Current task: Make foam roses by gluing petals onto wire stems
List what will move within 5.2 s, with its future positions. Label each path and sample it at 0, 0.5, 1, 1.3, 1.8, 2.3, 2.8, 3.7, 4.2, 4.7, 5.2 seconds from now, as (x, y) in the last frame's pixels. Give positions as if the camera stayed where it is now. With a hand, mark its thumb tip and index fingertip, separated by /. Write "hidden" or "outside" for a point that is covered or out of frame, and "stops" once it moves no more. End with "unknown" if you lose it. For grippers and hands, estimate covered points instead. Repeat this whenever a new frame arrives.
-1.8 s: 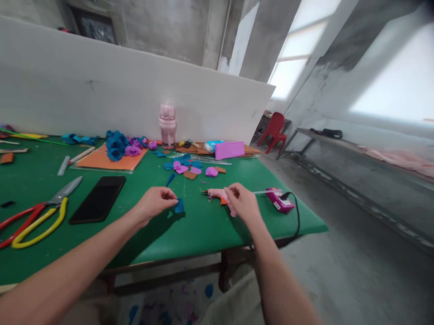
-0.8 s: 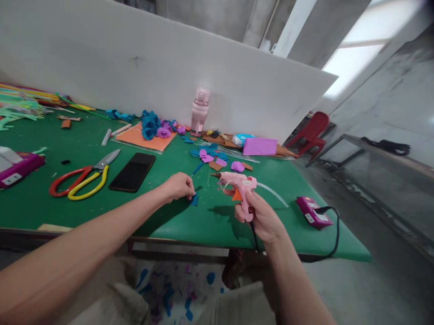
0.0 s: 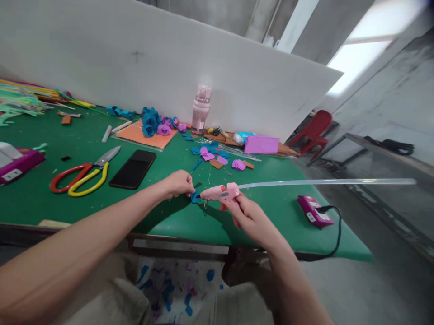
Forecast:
right hand: (228, 201)/(223, 207) (223, 204)/(218, 207) (222, 204)/(215, 201) (221, 204)/(216, 202) (221, 204)/(216, 204) (221, 204)/(216, 203) (223, 203)/(218, 203) (227, 202)/(223, 205) (232, 200)/(227, 202) (222, 204)/(218, 204) (221, 204)/(217, 204)

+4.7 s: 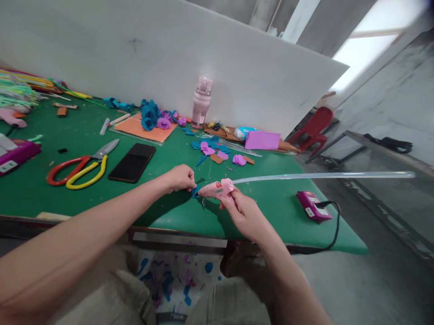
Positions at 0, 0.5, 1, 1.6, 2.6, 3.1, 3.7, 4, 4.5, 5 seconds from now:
pink hot glue gun: (219, 190) (217, 190) (221, 189) (243, 184) (304, 252) stops
blue foam petal: (195, 191) (194, 191) (196, 192) (196, 192) (207, 223) (207, 224) (242, 188) (238, 185) (235, 188) (234, 190)
wire stem with blue foam bud: (198, 165) (198, 165) (198, 165) (198, 165) (198, 165) (198, 165) (202, 167) (210, 181) (215, 186) (214, 186)
left hand: (197, 188)/(191, 188) (197, 187)/(192, 188) (196, 187)/(192, 188) (196, 187)/(193, 188) (213, 221)/(202, 220) (217, 222)/(203, 218) (217, 199)/(209, 197) (224, 212)/(214, 211) (229, 221)/(221, 215) (229, 221)/(222, 215)
right hand: (223, 198)/(219, 198) (222, 198)/(218, 198) (225, 197)/(221, 196) (246, 188)/(239, 189) (220, 203)/(211, 203) (213, 218)/(209, 218) (248, 188)/(239, 187) (246, 187)/(239, 187) (242, 189)/(236, 191) (244, 190)/(234, 191)

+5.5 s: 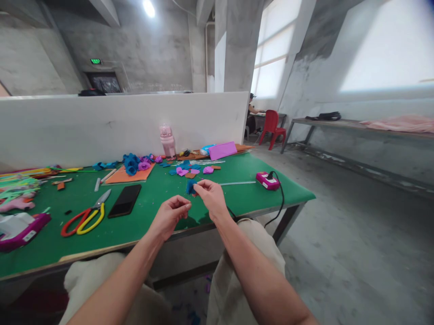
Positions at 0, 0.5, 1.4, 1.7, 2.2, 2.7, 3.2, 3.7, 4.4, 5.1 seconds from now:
blue foam petal: (191, 188) (189, 187) (184, 185) (187, 183) (184, 188) (182, 190) stops
right hand: (194, 185)/(192, 188) (193, 185)/(192, 188) (185, 195)/(187, 186) (187, 193)/(190, 185) (183, 198)/(186, 192) (182, 200)/(184, 194) (182, 201)/(186, 195) (182, 202)/(187, 196) (184, 203)/(184, 199) (184, 202)/(184, 198)

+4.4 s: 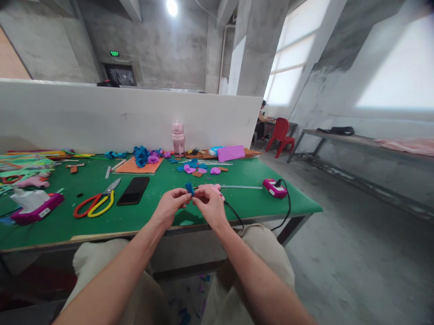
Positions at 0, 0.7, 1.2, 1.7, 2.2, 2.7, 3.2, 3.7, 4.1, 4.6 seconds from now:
left hand: (193, 196)/(190, 197) (193, 194)/(190, 195) (191, 194)/(189, 194) (191, 192)/(190, 194) (191, 192)/(190, 194) (189, 192)/(188, 193) (191, 192)/(186, 195) (186, 188)/(189, 187) (190, 192)/(190, 196) (192, 197)/(191, 199)
right hand: (193, 199)/(194, 195) (193, 198)/(194, 194) (192, 198)/(194, 195) (192, 198)/(194, 194) (192, 198)/(193, 194) (191, 198)/(193, 194) (192, 198)/(190, 195) (189, 199)/(189, 202) stops

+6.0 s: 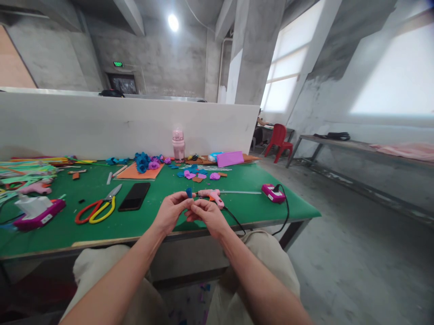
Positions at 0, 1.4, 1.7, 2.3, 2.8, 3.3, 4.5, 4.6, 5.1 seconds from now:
right hand: (192, 206)/(189, 209) (191, 208)/(189, 208) (190, 208)/(188, 205) (203, 196)/(200, 196) (201, 198)/(197, 195) (195, 202)/(195, 198) (198, 201)/(195, 200) (192, 206)/(190, 203) (189, 209)/(189, 211)

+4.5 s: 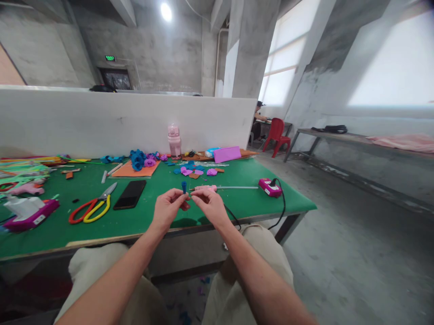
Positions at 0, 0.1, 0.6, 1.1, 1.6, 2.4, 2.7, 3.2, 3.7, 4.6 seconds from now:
blue foam petal: (184, 187) (181, 186) (178, 184) (190, 178) (186, 181) (190, 179) (190, 180) (182, 182) (183, 183) (170, 172)
wire stem with blue foam bud: (184, 193) (183, 192) (180, 190) (190, 185) (186, 189) (191, 186) (190, 187) (184, 189) (185, 190) (170, 180)
left hand: (189, 195)/(187, 198) (187, 193)/(186, 197) (184, 192)/(183, 195) (173, 201)/(180, 198) (185, 195)/(188, 194) (183, 193)/(185, 192) (185, 195)/(186, 192) (176, 188)/(178, 197) (184, 197)/(187, 195) (174, 187)/(172, 189)
right hand: (192, 197)/(190, 196) (187, 203)/(185, 200) (184, 205)/(184, 207) (190, 199)/(190, 202) (187, 202)/(186, 206) (190, 200)/(190, 203) (190, 201)/(190, 203) (185, 206)/(185, 209) (185, 205)/(185, 209) (213, 188)/(217, 199)

